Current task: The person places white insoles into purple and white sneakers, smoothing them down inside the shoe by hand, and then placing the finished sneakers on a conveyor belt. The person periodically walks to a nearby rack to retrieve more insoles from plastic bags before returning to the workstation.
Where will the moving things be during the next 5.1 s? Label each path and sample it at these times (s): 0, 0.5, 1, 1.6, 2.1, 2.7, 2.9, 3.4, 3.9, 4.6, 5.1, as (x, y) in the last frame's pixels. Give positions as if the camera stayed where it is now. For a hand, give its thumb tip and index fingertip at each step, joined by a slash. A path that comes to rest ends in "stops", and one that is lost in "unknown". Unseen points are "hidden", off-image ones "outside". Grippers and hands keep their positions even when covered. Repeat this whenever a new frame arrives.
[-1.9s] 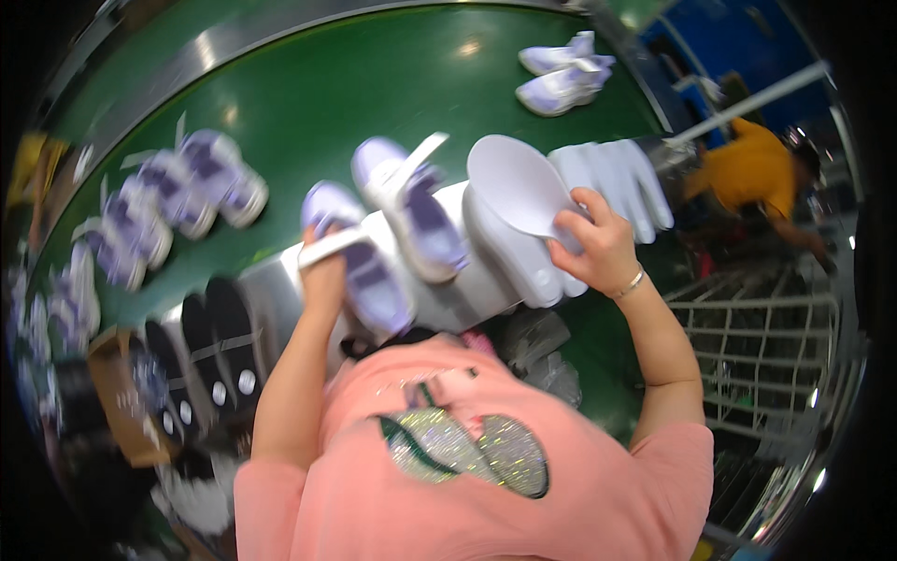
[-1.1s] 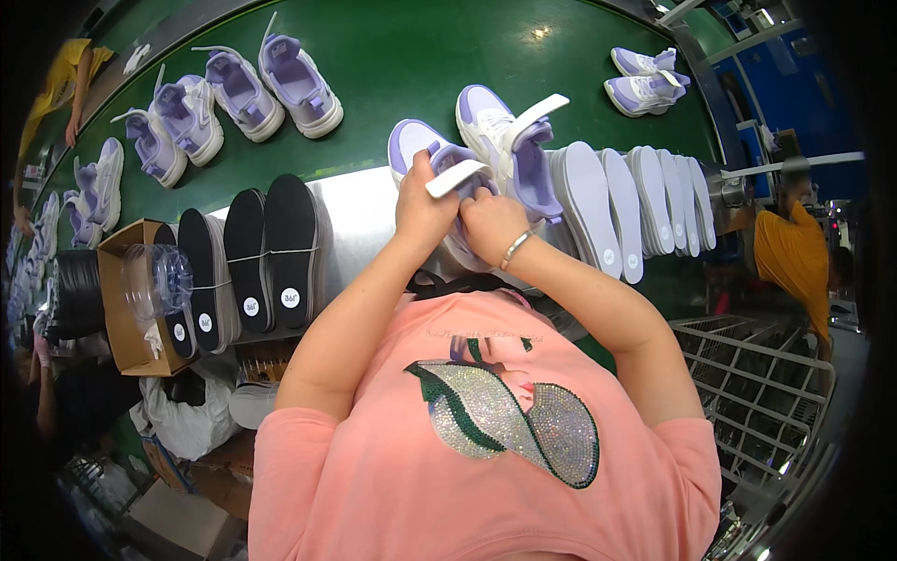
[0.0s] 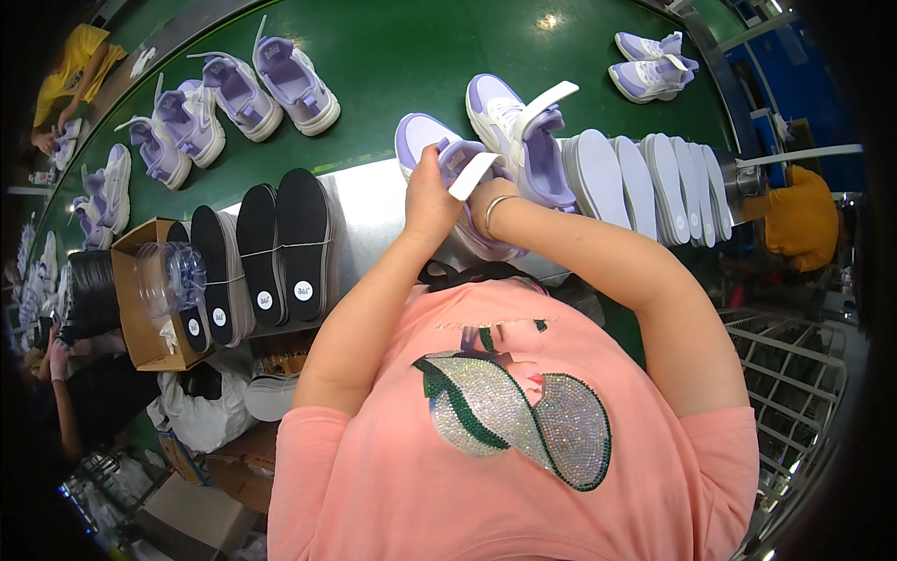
purple and white sneaker: (451, 180) (457, 187) (416, 182) (407, 169) stops
purple and white sneaker: (521, 144) (521, 144) (521, 144) (518, 155) (519, 163) (501, 185) (502, 191) (508, 189) (502, 184) (509, 196) (514, 206)
white insole: (482, 198) (485, 204) (443, 206) hidden hidden (421, 196) stops
white insole: hidden hidden (749, 189) (713, 179) (735, 152) (538, 227) (539, 215) (535, 195) (534, 206) (531, 223) (541, 236)
left hand: (467, 175)/(444, 146) (460, 176)/(451, 152) (386, 156)/(363, 117) (505, 145)/(495, 122) (510, 132)/(497, 115) (508, 152)/(491, 147) (502, 150)/(487, 146) (516, 157)/(500, 149) (507, 152)/(492, 143) (505, 139)/(507, 163) (536, 153)/(517, 136)
right hand: (478, 221)/(474, 207) (513, 255)/(504, 244) (621, 159)/(615, 145) (703, 205)/(713, 197) (723, 169)/(722, 175) (528, 228)/(537, 225) (562, 250)/(566, 235) (535, 223)/(534, 222) (527, 224)/(533, 220) (532, 197)/(526, 185) (561, 183)/(559, 185)

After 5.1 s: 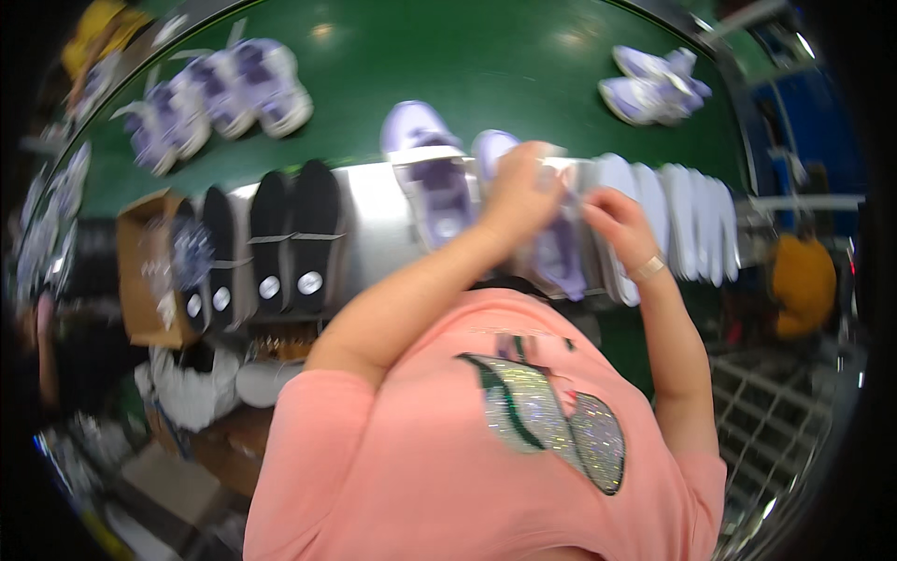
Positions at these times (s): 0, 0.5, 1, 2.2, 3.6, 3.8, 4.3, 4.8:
purple and white sneaker: (432, 180) (432, 180) (400, 156) (361, 67) stops
purple and white sneaker: (533, 224) (536, 215) (467, 194) (429, 53) stops
purple and white sneaker: (650, 100) (650, 100) (650, 100) (629, 96) (567, 66) (510, 133) (511, 191) (516, 191)
purple and white sneaker: (652, 65) (652, 65) (652, 65) (642, 72) (642, 57) (597, 115) (613, 186) (613, 186)
white insole: (555, 259) (562, 245) (469, 223) (430, 97) hidden hidden hidden hidden
left hand: (564, 176)/(546, 156) (197, 198)/(194, 185) (461, 221)/(426, 160) (470, 208)/(471, 193) (535, 133)/(510, 101) (550, 163)/(498, 116) (517, 149)/(508, 145) (519, 146)/(517, 145)
right hand: (584, 211)/(581, 212) (587, 241)/(587, 226) (492, 250)/(496, 239) (662, 126)/(668, 110) (604, 111)/(626, 115) (558, 203)/(578, 191) (617, 232)/(625, 219) (655, 238)/(664, 238)

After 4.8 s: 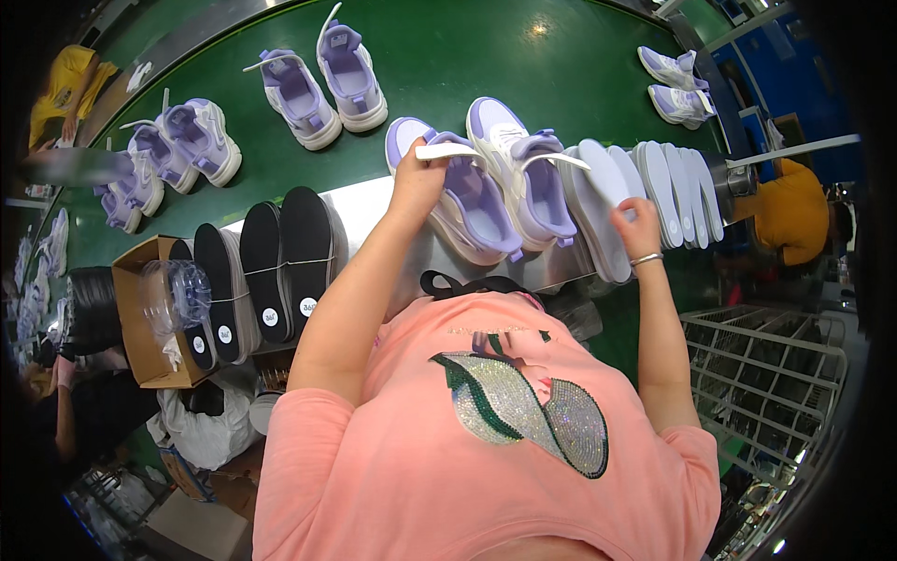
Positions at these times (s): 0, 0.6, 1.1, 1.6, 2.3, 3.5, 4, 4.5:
purple and white sneaker: (455, 194) (455, 192) (458, 191) (468, 192) (474, 199) (470, 198) (432, 194) (437, 179)
purple and white sneaker: (521, 171) (521, 171) (521, 171) (521, 171) (521, 171) (558, 160) (554, 168) (570, 169)
white insole: (607, 182) (480, 200) (481, 202) (489, 210) (499, 220) (483, 223) (448, 215) (456, 201)
left hand: (450, 148)/(450, 148) (463, 186)/(461, 158) (461, 187)/(462, 158) (467, 193)/(463, 157) (482, 196)/(483, 166) (452, 156)/(467, 161) (417, 146)/(414, 141) (562, 165)/(562, 117)
right hand: (615, 213)/(625, 211) (487, 220)/(494, 217) (505, 230)/(504, 224) (496, 241)/(489, 237) (521, 264)/(524, 257) (551, 174)/(545, 164) (567, 234)/(569, 218) (636, 222)/(651, 215)

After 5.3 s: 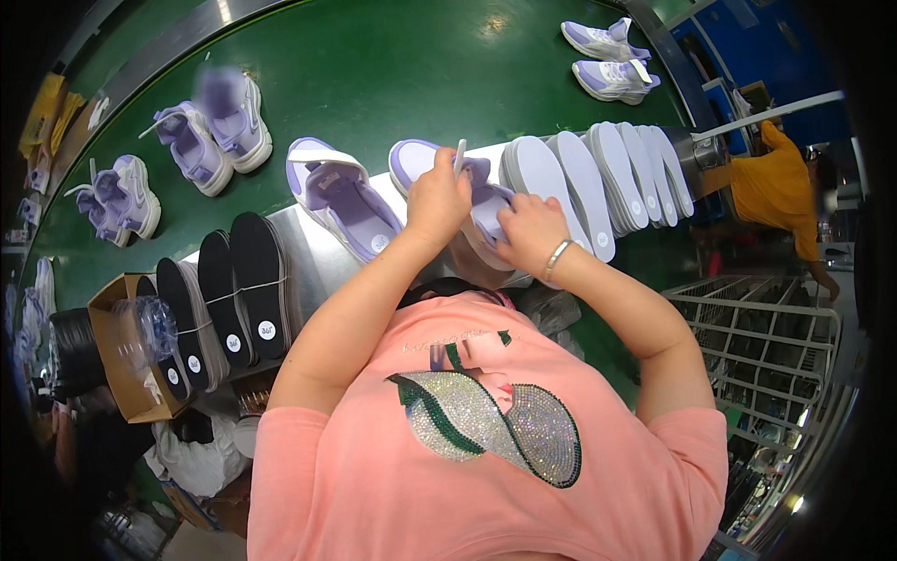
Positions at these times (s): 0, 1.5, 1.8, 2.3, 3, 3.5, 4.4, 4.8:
purple and white sneaker: (460, 208) (472, 202) (474, 203) (466, 221) (476, 218) (487, 220) (507, 199) (464, 212)
white insole: (491, 217) (491, 201) (498, 221) (487, 243) (499, 249) (505, 245) (512, 225) (509, 237)
left hand: (466, 173)/(451, 155) (472, 172)/(458, 154) (470, 175)/(456, 158) (458, 200)/(445, 183) (464, 179)/(469, 191) (470, 177)/(474, 192) (512, 182)/(493, 142) (446, 218)/(450, 203)
right hand: (503, 240)/(513, 225) (510, 242)/(509, 239) (524, 264)/(521, 252) (522, 288)/(510, 271) (493, 229)/(487, 212) (499, 212)/(497, 209) (555, 207)/(553, 202) (540, 220)/(535, 195)

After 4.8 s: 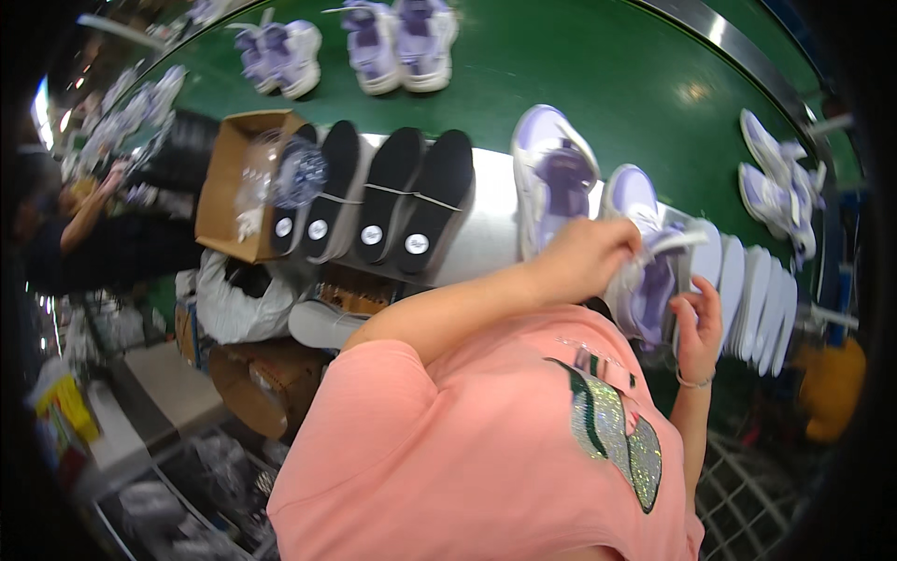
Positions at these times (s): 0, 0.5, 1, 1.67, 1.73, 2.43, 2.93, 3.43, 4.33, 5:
purple and white sneaker: (555, 180) (555, 180) (549, 158) (502, 59) stops
purple and white sneaker: (642, 259) (633, 248) (604, 222) (556, 87) stops
purple and white sneaker: (768, 201) (768, 201) (768, 201) (768, 201) (768, 201) (756, 198) (728, 144) (640, 218) (639, 234) (645, 225)
purple and white sneaker: (769, 147) (769, 147) (769, 147) (769, 147) (769, 147) (763, 148) (755, 132) (681, 197) (695, 230) (695, 230)
white insole: (650, 302) (633, 288) (597, 253) hidden hidden hidden hidden hidden hidden hidden
white insole: hidden hidden (708, 291) (708, 291) (708, 291) (708, 291) (708, 291) (708, 291) (717, 287) (642, 238)
left hand: (625, 255)/(634, 243) (296, 150)/(255, 140) (605, 238)/(580, 191) (571, 126)/(568, 93) (577, 168)/(575, 144) (588, 245)/(594, 231) (595, 239)/(599, 222) (635, 235)/(627, 187) (648, 186)/(635, 185) (653, 192)/(639, 185)
right hand: (682, 305)/(691, 280) (641, 290)/(651, 273) (608, 269)/(624, 253) (687, 260)/(686, 250) (712, 253)/(711, 243) (786, 189)/(787, 175) (756, 161)/(762, 165) (653, 242)/(669, 238) (709, 296)/(723, 298) (638, 264)/(643, 261)

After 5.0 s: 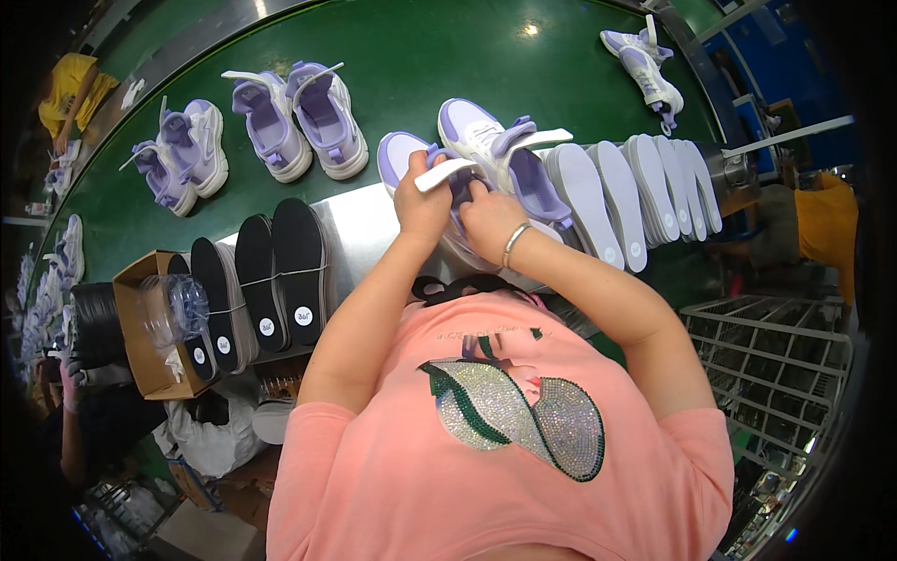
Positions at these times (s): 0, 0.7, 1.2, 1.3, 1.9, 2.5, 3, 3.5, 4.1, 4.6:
purple and white sneaker: (437, 196) (442, 197) (447, 194) (451, 195) (468, 195) (462, 167) stops
purple and white sneaker: (505, 165) (505, 165) (505, 165) (505, 165) (505, 165) (520, 189) (519, 192) (529, 201) stops
white insole: (462, 203) (473, 211) (480, 215) (482, 215) (490, 219) (476, 210) (461, 202) stops
white insole: (622, 203) (622, 203) (622, 203) (622, 203) (622, 203) (622, 203) (641, 182) (640, 200) (619, 180) hidden
left hand: (443, 158)/(430, 159) (456, 200)/(442, 165) (464, 196)/(446, 163) (469, 195)/(449, 164) (462, 194)/(455, 163) (516, 181)/(514, 133) (512, 151)/(500, 143) (528, 166)/(517, 161) (528, 171)/(519, 161) (536, 171)/(524, 158)
right hand: (471, 229)/(477, 223) (486, 239)/(484, 233) (477, 231)/(473, 221) (483, 231)/(478, 223) (498, 265)/(496, 251) (551, 241)/(557, 226) (629, 207)/(642, 202) (570, 233)/(575, 239) (573, 247)/(579, 239) (542, 224)/(544, 224)

